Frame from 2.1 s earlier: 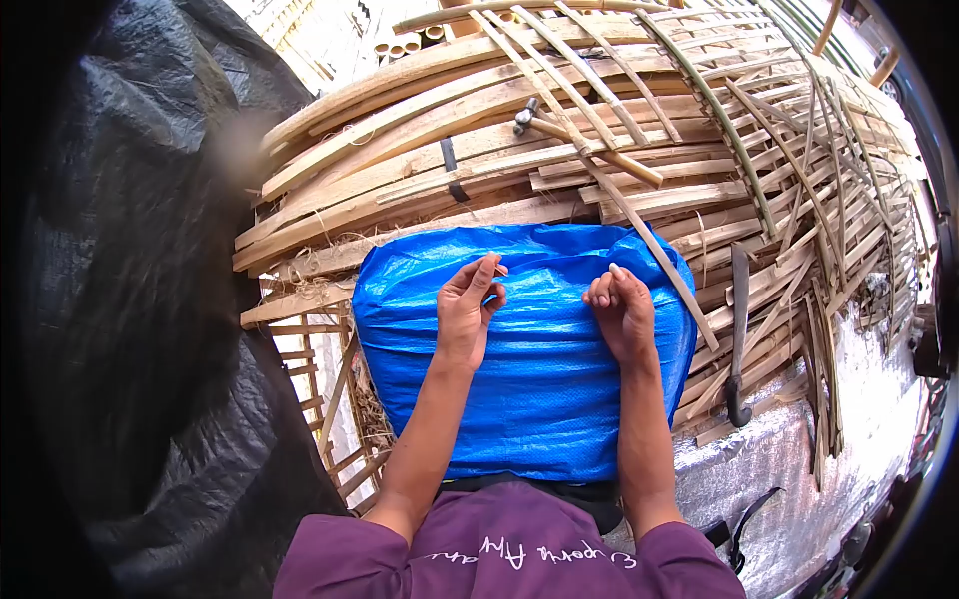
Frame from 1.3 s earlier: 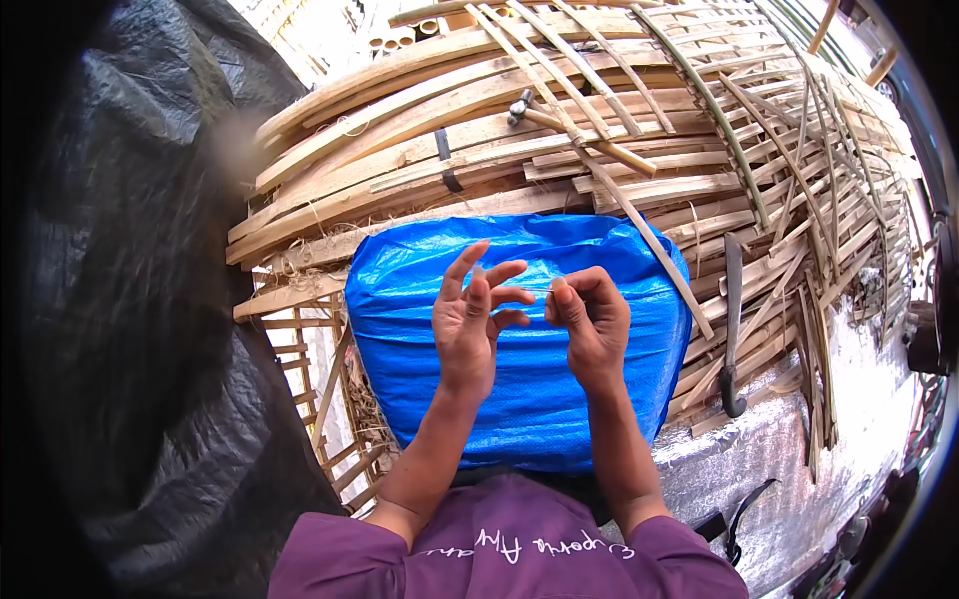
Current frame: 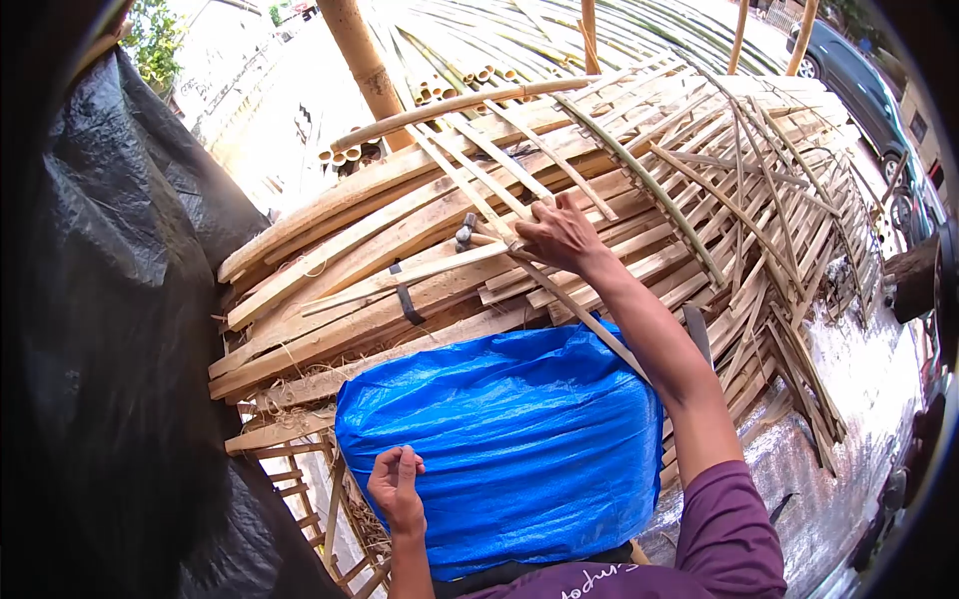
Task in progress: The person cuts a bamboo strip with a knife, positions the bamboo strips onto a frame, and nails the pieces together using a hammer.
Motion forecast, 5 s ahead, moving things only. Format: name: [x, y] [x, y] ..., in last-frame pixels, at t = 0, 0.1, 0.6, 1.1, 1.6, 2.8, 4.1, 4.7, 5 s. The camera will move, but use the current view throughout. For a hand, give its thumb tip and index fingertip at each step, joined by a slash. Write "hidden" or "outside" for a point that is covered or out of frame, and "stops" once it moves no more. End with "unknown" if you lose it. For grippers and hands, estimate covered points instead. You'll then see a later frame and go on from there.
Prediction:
partly built bamboo strip frame: [494, 192] [494, 175] [599, 95] [665, 148] [679, 171] stops
small metal nail: hidden hidden hidden hidden [454, 388] [491, 418] [429, 408] [440, 414] [460, 430]
left hand: [408, 452]/[409, 451] [410, 453]/[410, 452] [403, 428]/[402, 426] [401, 302]/[396, 290] [437, 393]/[426, 387] [479, 433]/[467, 413] [353, 425]/[387, 396] [340, 443]/[390, 411] [442, 433]/[448, 409]
right hand: [522, 249]/[527, 235] [520, 222]/[524, 220] [639, 141]/[647, 140] [667, 197]/[682, 163] [462, 381]/[447, 364] [503, 416]/[504, 404] [448, 417]/[448, 404] [466, 425]/[463, 404] [468, 439]/[464, 427]

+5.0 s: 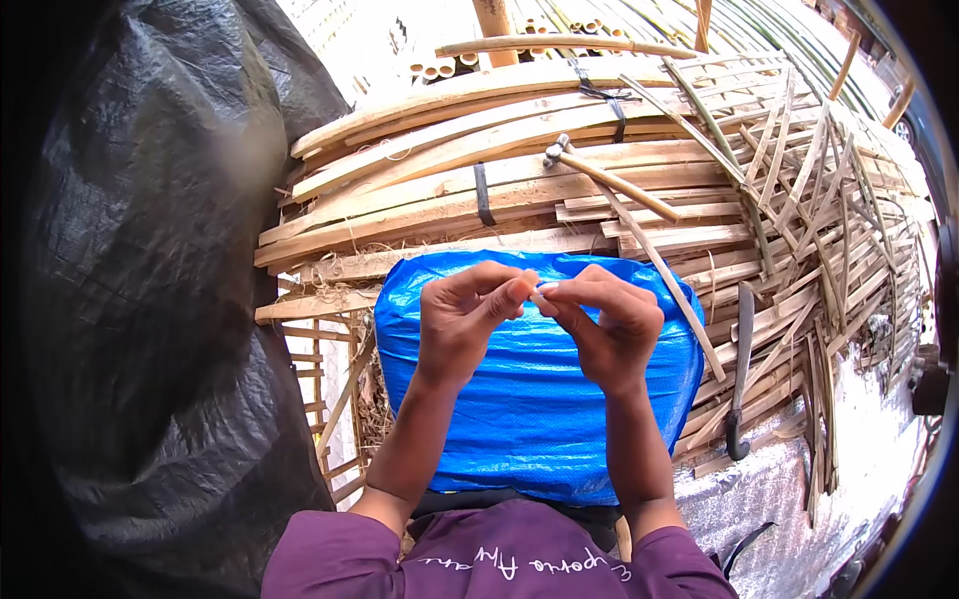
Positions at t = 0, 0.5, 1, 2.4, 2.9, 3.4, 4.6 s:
long thin bamboo strip: [656, 259] [656, 259] [656, 259] [666, 227] [727, 139] [687, 215] [687, 215]
small metal nail: [536, 292] [509, 284] [513, 155] [519, 165] [522, 167] stops
left hand: [518, 289]/[528, 272] [502, 283]/[501, 275] [514, 157]/[512, 155] [518, 165]/[512, 165] [523, 169]/[518, 168] [528, 173]/[523, 168] [527, 186]/[523, 167]
right hand: [539, 305]/[544, 285] [524, 311]/[532, 284] [546, 230]/[550, 210] [666, 219]/[668, 212] [765, 183]/[765, 172] [601, 193]/[608, 169] [539, 170]/[534, 165]

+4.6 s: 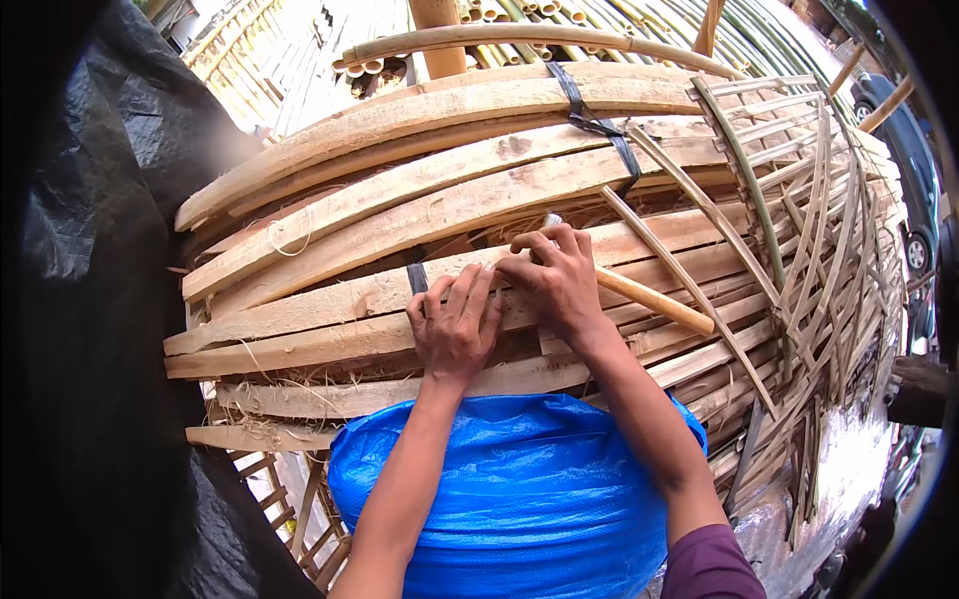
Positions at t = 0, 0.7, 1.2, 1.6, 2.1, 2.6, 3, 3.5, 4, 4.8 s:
ball-peen hammer with wooden handle: [623, 286] [623, 286] [623, 286] [623, 286] [623, 286] [623, 286] [625, 295] [533, 320] [541, 313] [566, 295]
right hand: [512, 277]/[504, 268] [509, 278]/[500, 259] [507, 276]/[497, 261] [513, 280]/[508, 261] [510, 281]/[504, 262] [533, 272]/[538, 225] [640, 312]/[642, 303] [545, 375]/[556, 353] [547, 380]/[561, 349] [559, 370]/[573, 343]

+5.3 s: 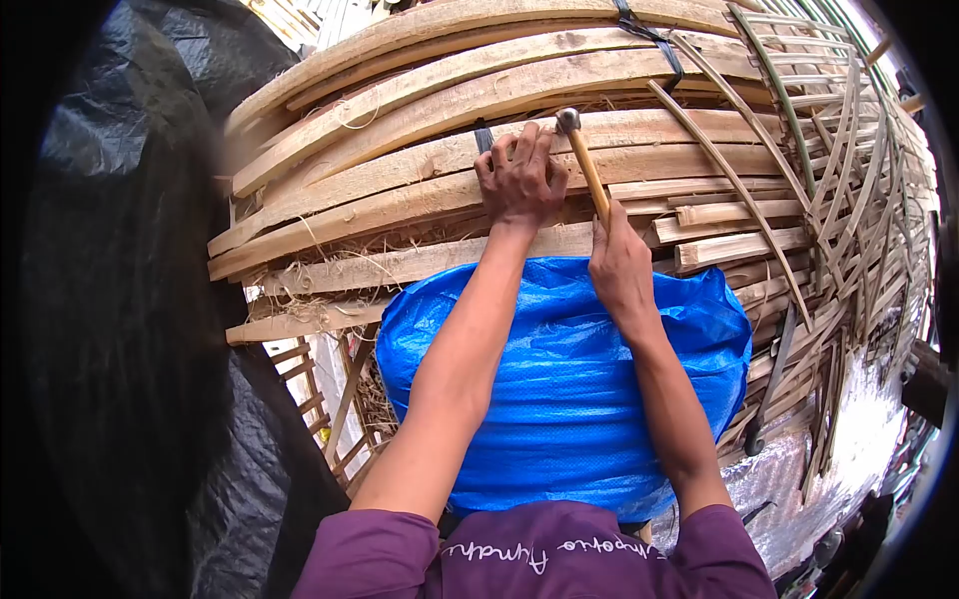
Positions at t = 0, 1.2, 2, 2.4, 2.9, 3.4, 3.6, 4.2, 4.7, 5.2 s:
ball-peen hammer with wooden handle: [592, 177] [600, 171] [608, 155] [628, 146] [623, 153] [628, 148] [598, 172] [607, 155] [630, 148] [640, 140]
right hand: [603, 219]/[612, 202] [602, 220]/[614, 199] [608, 209]/[617, 188] [617, 205]/[626, 185] [621, 206]/[630, 187] [621, 200]/[632, 178] [604, 219]/[611, 202] [607, 208]/[614, 196] [622, 206]/[630, 188] [626, 205]/[639, 184]

